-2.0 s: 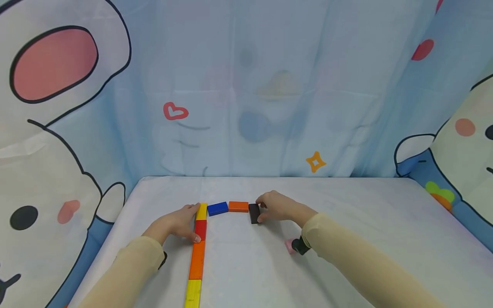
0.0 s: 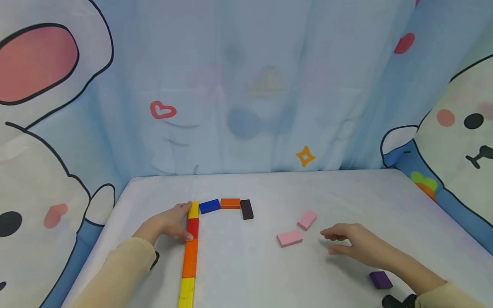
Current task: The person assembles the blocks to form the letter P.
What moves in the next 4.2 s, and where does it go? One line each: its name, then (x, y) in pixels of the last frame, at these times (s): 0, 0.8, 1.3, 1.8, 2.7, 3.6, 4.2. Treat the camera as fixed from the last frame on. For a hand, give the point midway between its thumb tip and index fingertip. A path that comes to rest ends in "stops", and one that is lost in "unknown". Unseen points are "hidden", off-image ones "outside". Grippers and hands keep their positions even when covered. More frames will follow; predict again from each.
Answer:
purple block: (381, 280) (381, 280) (381, 281) (361, 274) (310, 265) (278, 260) (257, 255)
right hand: (335, 242) (386, 274) (392, 278) (372, 270) (324, 262) (293, 258) (273, 252)

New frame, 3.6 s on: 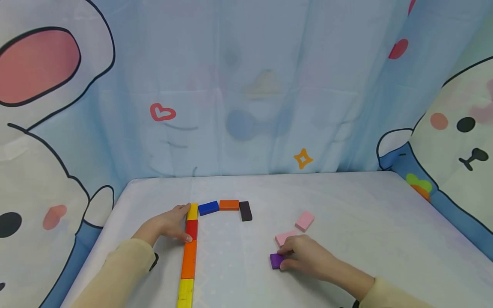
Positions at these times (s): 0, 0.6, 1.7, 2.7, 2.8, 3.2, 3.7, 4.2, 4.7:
purple block: (277, 261) (256, 255) (226, 243) (206, 240) stops
right hand: (291, 259) (272, 253) (241, 241) (221, 238) stops

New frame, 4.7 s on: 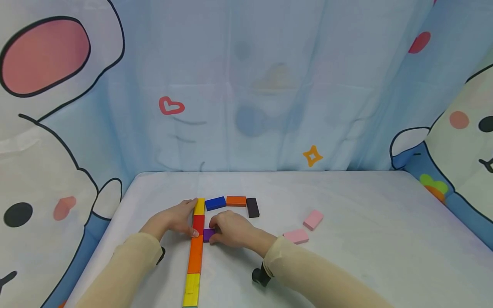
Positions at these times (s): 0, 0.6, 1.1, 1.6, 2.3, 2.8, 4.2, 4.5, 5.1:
pink rectangular block: (296, 236) (296, 236) (296, 236) (296, 236) (297, 238) (286, 237) (237, 235) (233, 235) (227, 235)
right hand: (224, 233) (237, 229) (274, 224) (307, 230) (316, 236) (305, 234) (257, 232) (254, 232) (248, 232)

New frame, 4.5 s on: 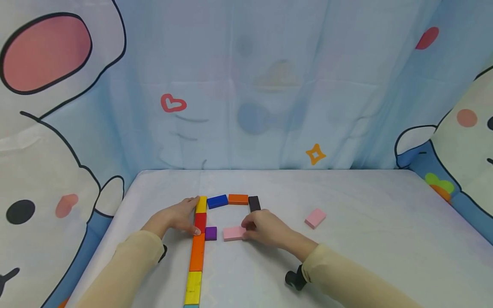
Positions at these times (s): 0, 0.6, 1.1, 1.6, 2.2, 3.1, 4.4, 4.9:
right hand: (255, 231) (250, 231) (249, 231) (249, 231) (256, 230) (308, 220) (331, 220) (324, 221)

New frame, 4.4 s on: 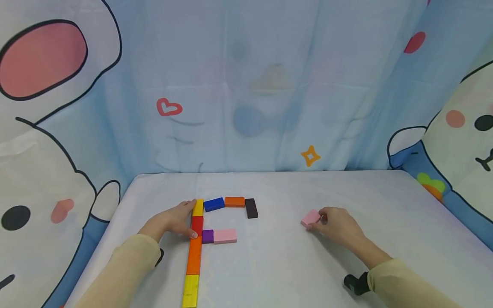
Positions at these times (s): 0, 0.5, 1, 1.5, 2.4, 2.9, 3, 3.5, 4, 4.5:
pink rectangular block: (310, 218) (303, 221) (286, 224) (268, 227) (249, 230) (247, 228) stops
right hand: (326, 220) (319, 222) (300, 226) (284, 227) (265, 227) stops

